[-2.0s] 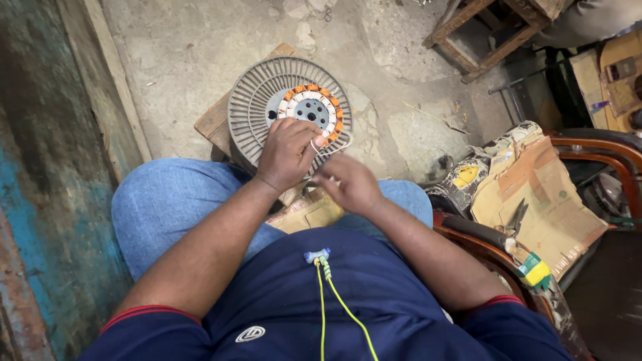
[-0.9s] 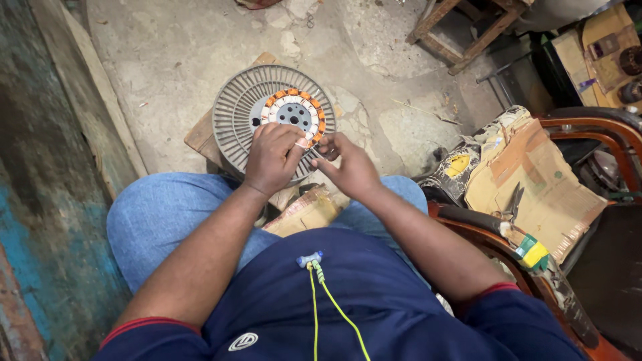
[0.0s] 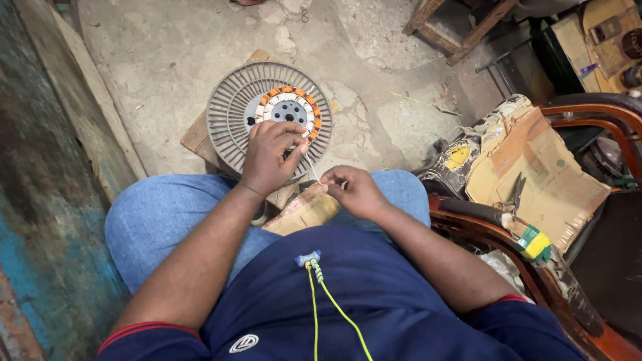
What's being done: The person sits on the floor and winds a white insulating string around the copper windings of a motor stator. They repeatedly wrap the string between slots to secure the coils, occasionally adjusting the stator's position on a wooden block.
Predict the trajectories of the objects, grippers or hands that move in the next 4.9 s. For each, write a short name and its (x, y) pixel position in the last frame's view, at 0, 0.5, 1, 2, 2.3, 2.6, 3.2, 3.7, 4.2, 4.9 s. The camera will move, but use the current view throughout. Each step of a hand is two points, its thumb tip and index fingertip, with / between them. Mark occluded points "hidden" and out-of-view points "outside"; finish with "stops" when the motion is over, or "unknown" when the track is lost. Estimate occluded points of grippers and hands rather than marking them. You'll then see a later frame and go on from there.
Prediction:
white insulating string: (312, 167) (313, 174) (324, 174) (321, 175) (329, 183) (347, 184) (362, 167) (358, 165) (358, 170) (333, 160)
left hand: (306, 147)/(302, 145) (301, 149)/(296, 146) (298, 150)/(294, 144) (302, 150)/(299, 141) (308, 164)/(308, 157) (307, 168)/(308, 164) (305, 174)/(304, 169) stops
right hand: (321, 187)/(321, 181) (322, 196)/(321, 191) (341, 198)/(340, 194) (339, 205)/(332, 207) (353, 214)/(346, 206) (392, 210)/(387, 203) (428, 173)/(425, 161) (416, 162)/(415, 156) (406, 156)/(409, 156) (344, 127)/(352, 127)

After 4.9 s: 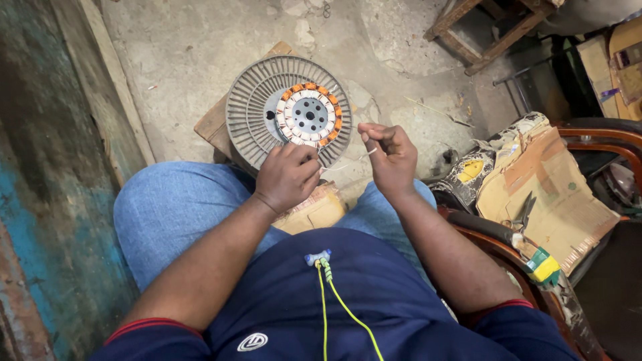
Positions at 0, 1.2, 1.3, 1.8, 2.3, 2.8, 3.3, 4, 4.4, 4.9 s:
white insulating string: (349, 162) (353, 159) (354, 148) (340, 137) (328, 164) (324, 168) (322, 150) (335, 142) (325, 143) (321, 135)
left hand: (319, 173)/(314, 169) (319, 172)/(315, 167) (319, 171)/(315, 167) (319, 169)/(313, 165) (320, 168)/(313, 163) (320, 167)/(314, 164) (311, 151)/(315, 140) (319, 146)/(317, 139) (314, 150)/(316, 140) (321, 146)/(312, 142)
right hand: (364, 130)/(372, 131) (354, 136)/(354, 130) (348, 121)/(350, 116) (332, 125)/(328, 101) (332, 176)/(331, 153) (327, 171)/(331, 167) (331, 159)/(335, 152) (347, 142)/(351, 137) (336, 149)/(335, 139) (322, 122)/(321, 116)

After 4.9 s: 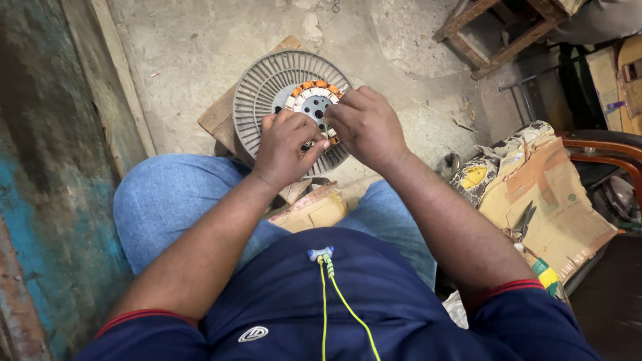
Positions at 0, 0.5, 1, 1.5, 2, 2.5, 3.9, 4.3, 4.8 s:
white insulating string: (328, 135) (353, 120) (355, 127) (354, 123) (339, 160) (355, 182) (345, 161) (348, 166) (336, 173)
left hand: (327, 146)/(318, 142) (329, 142)/(325, 136) (330, 138)/(328, 134) (332, 138)/(328, 133) (330, 140)/(328, 134) (330, 139)/(327, 134) (326, 139)/(324, 133) (327, 147)/(324, 134) (329, 139)/(322, 122)
right hand: (331, 122)/(329, 116) (360, 129)/(370, 114) (320, 161)/(327, 146) (324, 157)/(329, 150) (356, 193)/(361, 191) (419, 205)/(424, 193) (356, 176)/(352, 176) (368, 187)/(360, 185) (351, 204)/(339, 201)

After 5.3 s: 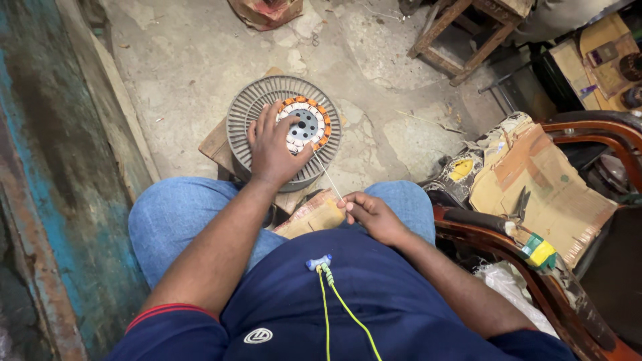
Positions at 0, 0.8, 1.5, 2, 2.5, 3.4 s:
white insulating string: (328, 176) (327, 177) (327, 178) (332, 177) (329, 178) (367, 162)
left hand: (315, 141)/(301, 110) (322, 141)/(302, 111) (324, 139)/(302, 109) (316, 153)/(313, 138) (320, 153)/(318, 148) (318, 151)/(314, 145)
right hand: (343, 202)/(335, 203) (342, 208)/(337, 211) (343, 208)/(341, 210) (355, 204)/(348, 204) (349, 209)/(343, 206) (450, 184)/(446, 175)

